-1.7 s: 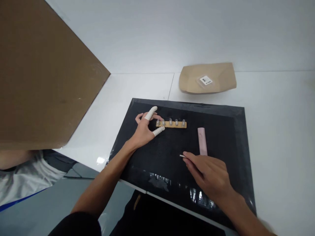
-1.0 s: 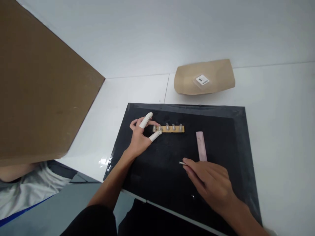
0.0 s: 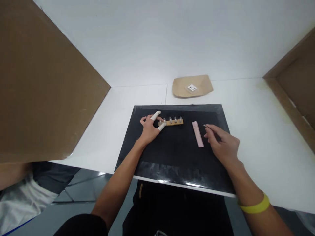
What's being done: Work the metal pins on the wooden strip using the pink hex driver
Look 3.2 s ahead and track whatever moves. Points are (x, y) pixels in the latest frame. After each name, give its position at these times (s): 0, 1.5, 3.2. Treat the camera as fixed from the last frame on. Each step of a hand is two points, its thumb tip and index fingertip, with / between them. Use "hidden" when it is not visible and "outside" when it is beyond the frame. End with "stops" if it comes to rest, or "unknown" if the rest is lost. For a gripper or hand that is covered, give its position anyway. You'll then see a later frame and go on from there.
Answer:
slim metal tweezers: (207, 128) (205, 130) (177, 108)
left hand: (163, 123)/(161, 112) (132, 128)/(142, 105) unknown
right hand: (206, 129)/(204, 125) (205, 130)/(203, 127) (174, 110)/(175, 108)

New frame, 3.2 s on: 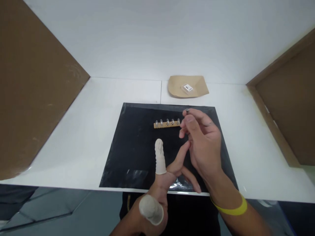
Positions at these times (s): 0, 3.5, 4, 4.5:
slim metal tweezers: (188, 113) (229, 142) (227, 143) (229, 149)
right hand: (185, 116)/(184, 113) (232, 141)/(226, 145) (222, 144)/(214, 148) (223, 150)/(219, 153)

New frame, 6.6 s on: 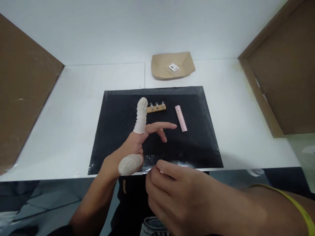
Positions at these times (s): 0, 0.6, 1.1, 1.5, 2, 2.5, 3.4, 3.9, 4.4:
slim metal tweezers: hidden (146, 168) (171, 203) (225, 87) (197, 68) (211, 65) (228, 56) (210, 70) (226, 72)
left hand: (156, 156)/(172, 120) (162, 160)/(177, 139) (149, 160)/(176, 133) (177, 206)/(184, 127) (198, 224)/(204, 137) (202, 207)/(211, 139) (212, 231)/(214, 170) (222, 235)/(238, 168) (214, 228)/(218, 169)
right hand: (153, 203)/(154, 193) (148, 198)/(145, 185) (171, 189)/(164, 191) (225, 85)/(196, 75) (199, 70)/(173, 62) (215, 65)/(189, 57) (234, 54)/(231, 52) (210, 68)/(210, 65) (230, 69)/(228, 67)

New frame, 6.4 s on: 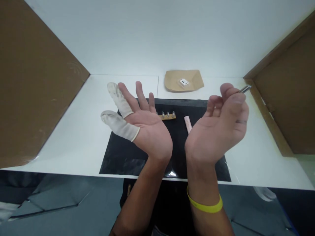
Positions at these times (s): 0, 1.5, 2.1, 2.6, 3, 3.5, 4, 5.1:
slim metal tweezers: (243, 91) (261, 95) (272, 143) (284, 148) (262, 114) (261, 120) (268, 130) (186, 141)
left hand: (140, 147)/(117, 80) (115, 123)/(137, 80) unknown
right hand: (238, 94)/(228, 93) (254, 100)/(249, 99) (269, 146)/(258, 145) (280, 151)/(273, 150) (269, 111)/(265, 112) (263, 117)/(263, 116) (272, 129)/(266, 128) (188, 142)/(186, 140)

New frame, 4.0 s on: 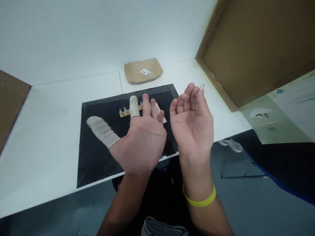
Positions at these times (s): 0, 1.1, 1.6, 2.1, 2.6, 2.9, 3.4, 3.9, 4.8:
slim metal tweezers: (199, 90) (157, 125) (169, 113) (191, 101) (195, 99) (196, 97) (181, 98) (174, 88) (174, 88)
left hand: (90, 119)/(134, 90) (123, 137)/(126, 127) (123, 119)/(121, 111) (126, 119)/(124, 114) (122, 117)/(123, 114) stops
right hand: (202, 89)/(196, 89) (159, 126)/(156, 124) (170, 114)/(169, 113) (190, 103)/(192, 101) (195, 102)/(195, 100) (195, 101)/(196, 98) (181, 101)/(181, 99) (174, 89)/(175, 89) (174, 90)/(174, 89)

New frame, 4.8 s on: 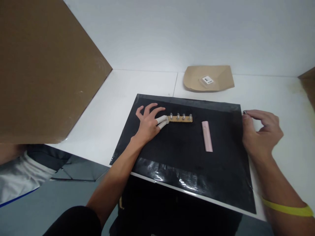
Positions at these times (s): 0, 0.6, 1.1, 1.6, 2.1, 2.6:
slim metal tweezers: (245, 113) (245, 113) (246, 111) (246, 113) (241, 113) (238, 114)

